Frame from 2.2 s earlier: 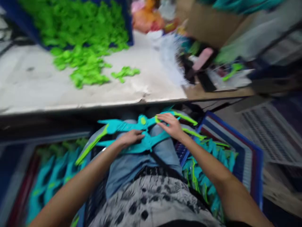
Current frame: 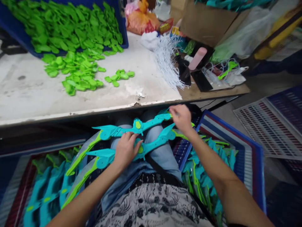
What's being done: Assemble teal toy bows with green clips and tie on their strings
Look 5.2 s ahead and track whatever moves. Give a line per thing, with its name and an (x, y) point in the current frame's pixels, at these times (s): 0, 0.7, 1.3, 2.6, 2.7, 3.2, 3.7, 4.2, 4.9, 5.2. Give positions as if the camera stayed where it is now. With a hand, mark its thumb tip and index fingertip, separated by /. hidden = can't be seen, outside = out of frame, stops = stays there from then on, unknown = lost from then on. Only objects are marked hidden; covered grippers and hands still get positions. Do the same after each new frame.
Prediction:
teal toy bow with green tips: (140, 149) (132, 151) (135, 150) (137, 150) (138, 148) (135, 151) (135, 156) (133, 167) stops
green plastic clip: (141, 150) (138, 149) (135, 147) (136, 148) (138, 147) (134, 150) hidden hidden hidden hidden
white string: hidden (178, 90) (189, 113) (184, 119) (190, 127) (187, 145) (183, 168) stops
white string: hidden hidden hidden hidden hidden hidden hidden (189, 107) (186, 111) (184, 112)
left hand: (142, 140)/(139, 133) (140, 136)/(140, 126) (166, 145)/(166, 141) (191, 149)/(188, 153) (178, 153)/(173, 158) unknown
right hand: (169, 110)/(167, 109) (181, 92)/(181, 93) (204, 136)/(204, 136) (194, 146)/(196, 138) (195, 148)/(202, 136) (195, 147)/(193, 141) (156, 87)/(156, 87) (192, 121)/(192, 122) (195, 125)/(193, 126) (194, 125)/(193, 127)

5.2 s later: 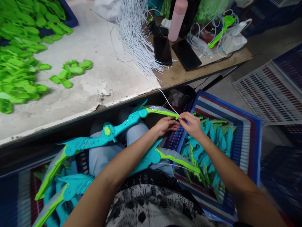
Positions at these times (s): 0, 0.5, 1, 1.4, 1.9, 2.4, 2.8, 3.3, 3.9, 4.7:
teal toy bow with green tips: (108, 132) (108, 133) (109, 135) (112, 134) (110, 138) (108, 140) (107, 140) (107, 141) (75, 164) (41, 199)
white string: (168, 103) (165, 124) (68, 187) (62, 196) (27, 209) (34, 194) (36, 191) (37, 190) (50, 201) (35, 216)
left hand: (176, 122)/(179, 120) (140, 129)/(141, 132) (45, 192)/(54, 184) (67, 187)/(80, 183) outside outside outside outside outside outside/(11, 187)
right hand: (180, 118)/(179, 120) (177, 122)/(180, 108) (166, 121)/(166, 115) (96, 148)/(82, 142) (102, 139)/(99, 134) (102, 139)/(98, 134) (102, 139)/(98, 134) (101, 139)/(97, 135) (82, 152)/(78, 145) outside

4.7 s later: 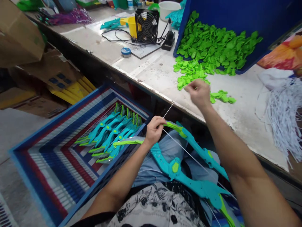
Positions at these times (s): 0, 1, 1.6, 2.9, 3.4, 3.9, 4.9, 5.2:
teal toy bow with green tips: (175, 170) (175, 170) (175, 170) (175, 170) (181, 174) (194, 184) (191, 188) (187, 187)
white string: hidden hidden hidden (155, 173) (179, 203) (161, 194) (161, 184) (156, 184)
white string: (193, 158) (210, 177) (215, 178) hidden (159, 142) stops
left hand: (163, 122)/(167, 122) (164, 109)/(163, 111) (163, 110)/(162, 111) (147, 174)/(147, 170) (148, 157)/(152, 168) (135, 137)/(135, 137) (139, 128)/(137, 125) (139, 127)/(137, 123)
right hand: (187, 85)/(190, 87) (165, 110)/(162, 108) (166, 111)/(162, 109) (151, 131)/(148, 130) (141, 144)/(137, 134) (149, 149)/(146, 138) (149, 149)/(146, 138) (148, 143)/(146, 132)

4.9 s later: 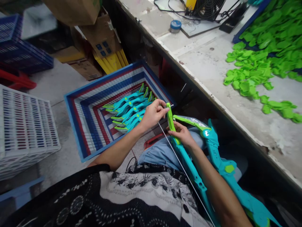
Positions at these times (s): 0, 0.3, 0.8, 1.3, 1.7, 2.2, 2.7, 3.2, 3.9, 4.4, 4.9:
teal toy bow with green tips: (228, 170) (228, 170) (228, 170) (228, 170) (228, 170) (228, 170) (228, 170) (228, 170) (231, 174) (225, 172) (202, 157)
teal toy bow with green tips: (198, 183) (196, 181) (194, 179) (202, 176) (199, 174) (199, 177) (202, 181) (196, 182) (193, 177) (198, 159) (190, 159)
green plastic clip: hidden hidden hidden hidden hidden hidden hidden hidden (204, 179) (205, 162) (194, 158)
white string: (182, 165) (176, 163) (175, 163) (191, 162) (191, 163) (191, 166) (193, 171) (179, 167) (181, 179) (223, 145) (219, 148)
white string: (186, 130) (186, 130) (186, 130) hidden hidden hidden hidden hidden (203, 159) (232, 150) (223, 148)
left hand: (169, 109)/(167, 106) (170, 108)/(168, 104) (171, 108)/(168, 104) (176, 97)/(176, 102) (171, 97)/(168, 97) (175, 101)/(170, 103) (175, 106)/(175, 106) (172, 110)/(172, 112) (188, 166)/(193, 168) (199, 149)/(212, 140) (192, 147)/(198, 146)
right hand: (169, 132)/(168, 123) (170, 127)/(170, 117) (170, 106)/(172, 109) (180, 100)/(178, 102) (172, 104)/(170, 106) (174, 102)/(169, 95) (177, 104)/(173, 106) (174, 109)/(171, 111) (215, 158)/(218, 148) (216, 156)/(208, 151) (224, 142)/(224, 140)

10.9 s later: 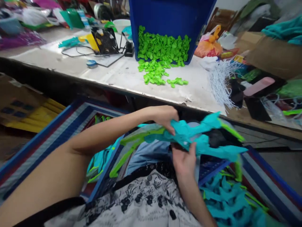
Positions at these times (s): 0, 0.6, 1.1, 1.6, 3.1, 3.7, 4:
teal toy bow with green tips: (185, 129) (169, 131) (174, 128) (175, 125) (178, 124) (179, 125) (180, 125)
teal toy bow with green tips: (185, 142) (173, 158) (173, 155) stops
green plastic clip: hidden hidden hidden (179, 87) (178, 124) (180, 125) hidden
left hand: (176, 136)/(173, 128) (150, 151)/(152, 148) (160, 136)/(162, 127) (171, 132)/(175, 121) (183, 120)/(180, 121) (179, 134)/(181, 121) (179, 128)/(179, 123)
right hand: (198, 138)/(189, 129) (176, 145)/(174, 137) (180, 125)/(179, 120) (180, 87)/(179, 88) (178, 125)/(179, 117) (177, 86)/(175, 86) (167, 82)/(165, 82)

